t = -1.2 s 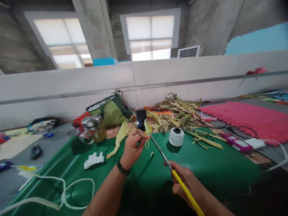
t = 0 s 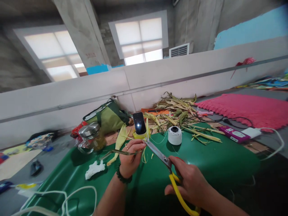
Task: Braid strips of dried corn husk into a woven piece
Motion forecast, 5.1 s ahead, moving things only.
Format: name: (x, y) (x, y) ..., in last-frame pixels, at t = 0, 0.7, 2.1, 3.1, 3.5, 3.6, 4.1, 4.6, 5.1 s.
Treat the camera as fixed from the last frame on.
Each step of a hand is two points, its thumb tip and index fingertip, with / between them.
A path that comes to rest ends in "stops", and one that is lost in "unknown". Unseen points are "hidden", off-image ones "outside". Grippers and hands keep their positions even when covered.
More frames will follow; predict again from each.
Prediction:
large scissors with yellow and red handles: (173, 176) (212, 138) (214, 150) stops
tied bunch of corn husk strips: (140, 148) (138, 141) (139, 135) (136, 129) (143, 133) (144, 134) (142, 130) (144, 131) (139, 136)
left hand: (142, 146)/(146, 147) (136, 134)/(135, 135) (143, 136)/(143, 139) (142, 132)/(142, 136) (149, 137)/(147, 142) (150, 137)/(147, 142) (145, 131)/(145, 134) (149, 135)/(147, 138) (143, 132)/(141, 135)
right hand: (164, 194)/(165, 159) (202, 136)/(204, 136) (140, 129)/(142, 130) (142, 128)/(143, 126) (142, 128)/(144, 127) (142, 128)/(145, 129) (146, 123)/(148, 125) (143, 127)/(145, 129) (138, 138)/(136, 139)

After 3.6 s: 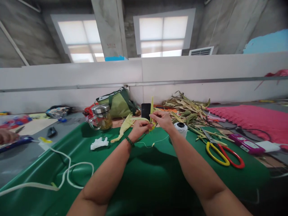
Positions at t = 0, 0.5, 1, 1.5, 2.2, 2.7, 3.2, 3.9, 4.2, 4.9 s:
tied bunch of corn husk strips: (150, 121) (149, 117) (151, 118) (144, 123) (141, 124) (140, 123) (143, 125) (148, 124) (145, 133) (149, 127)
left hand: (155, 125)/(151, 129) (151, 118)/(151, 122) (155, 123)/(152, 125) (149, 119)/(146, 122) (146, 121)/(145, 120) (144, 117)/(144, 118) (144, 119)/(143, 118) (140, 115)/(137, 119) (150, 130)/(148, 132) (149, 123)/(147, 123)
right hand: (149, 115)/(151, 117) (154, 112)/(155, 115) (150, 114)/(152, 117) (144, 123)/(141, 125) (140, 130)/(138, 133) (138, 127)/(141, 130) (141, 128)/(142, 129) (150, 127)/(152, 129) (153, 129)/(155, 130) (145, 120)/(146, 121)

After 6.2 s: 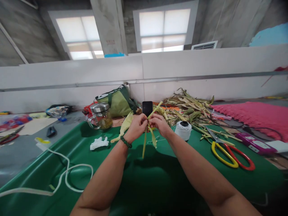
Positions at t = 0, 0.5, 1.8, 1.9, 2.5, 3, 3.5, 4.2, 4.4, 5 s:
tied bunch of corn husk strips: (148, 126) (142, 126) (148, 129) (151, 130) (148, 131) (148, 132) (148, 131) (146, 134) (145, 131) (146, 134)
left hand: (148, 121)/(148, 122) (140, 117)/(140, 120) (149, 126)/(147, 129) (151, 128)/(148, 130) (152, 125)/(150, 126) (149, 122)/(148, 123) (149, 121)/(146, 125) (151, 122)/(150, 127) (149, 120)/(147, 127) (151, 120)/(148, 125)
right hand: (148, 119)/(149, 121) (149, 119)/(148, 121) (154, 116)/(151, 117) (159, 112)/(156, 114) (147, 118)/(148, 121) (149, 118)/(148, 120) (149, 118)/(147, 121) (148, 118)/(150, 121) (149, 118)/(149, 119) (149, 115)/(151, 118)

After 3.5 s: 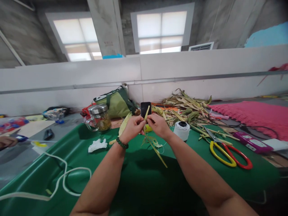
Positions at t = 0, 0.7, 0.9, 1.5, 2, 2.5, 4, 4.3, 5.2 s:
tied bunch of corn husk strips: (147, 132) (145, 135) (143, 132) (145, 135) (144, 139) (140, 141) (139, 136) (142, 137) (140, 137)
right hand: (147, 119)/(146, 122) (146, 119)/(148, 121) (147, 119)/(147, 120) (148, 116)/(150, 119) (147, 118)/(148, 116) (147, 120)/(146, 118) (146, 119)/(144, 119) (145, 119)/(149, 122) (145, 120)/(144, 121)

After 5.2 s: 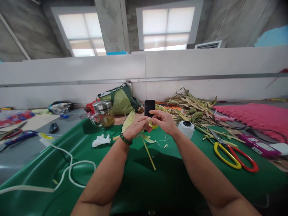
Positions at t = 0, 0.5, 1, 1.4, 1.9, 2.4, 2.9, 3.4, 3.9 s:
tied bunch of corn husk strips: (144, 134) (147, 138) (145, 133) (143, 132) (148, 131) (147, 133) (151, 132) (152, 125) (151, 126)
right hand: (150, 118)/(149, 118) (148, 118)/(150, 118) (150, 117)/(148, 118) (153, 113)/(149, 119) (154, 115)/(152, 112) (157, 109)/(155, 114) (151, 113)/(152, 117) (148, 121)/(150, 122) (150, 120)/(150, 122)

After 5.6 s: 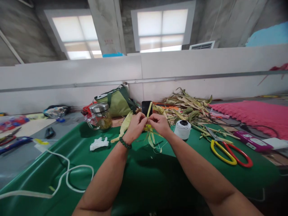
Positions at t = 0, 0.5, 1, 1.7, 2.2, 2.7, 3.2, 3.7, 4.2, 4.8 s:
tied bunch of corn husk strips: (149, 126) (152, 123) (150, 123) (150, 123) (150, 125) (152, 127) (150, 128) (151, 125) (142, 122) (149, 119)
left hand: (146, 119)/(145, 122) (142, 115)/(142, 119) (149, 116)/(148, 121) (144, 112)/(145, 111) (151, 122)/(150, 125) (155, 129)/(153, 132) (155, 127)/(151, 129) (152, 126)/(153, 133) (142, 117)/(148, 118) (137, 113)/(139, 111)
right hand: (147, 120)/(148, 123) (152, 118)/(151, 120) (153, 119)/(151, 118) (157, 114)/(160, 113) (156, 113)/(159, 114) (157, 115)/(162, 117) (158, 115)/(162, 117) (158, 116)/(162, 117) (162, 142)/(156, 142) (150, 115)/(153, 119)

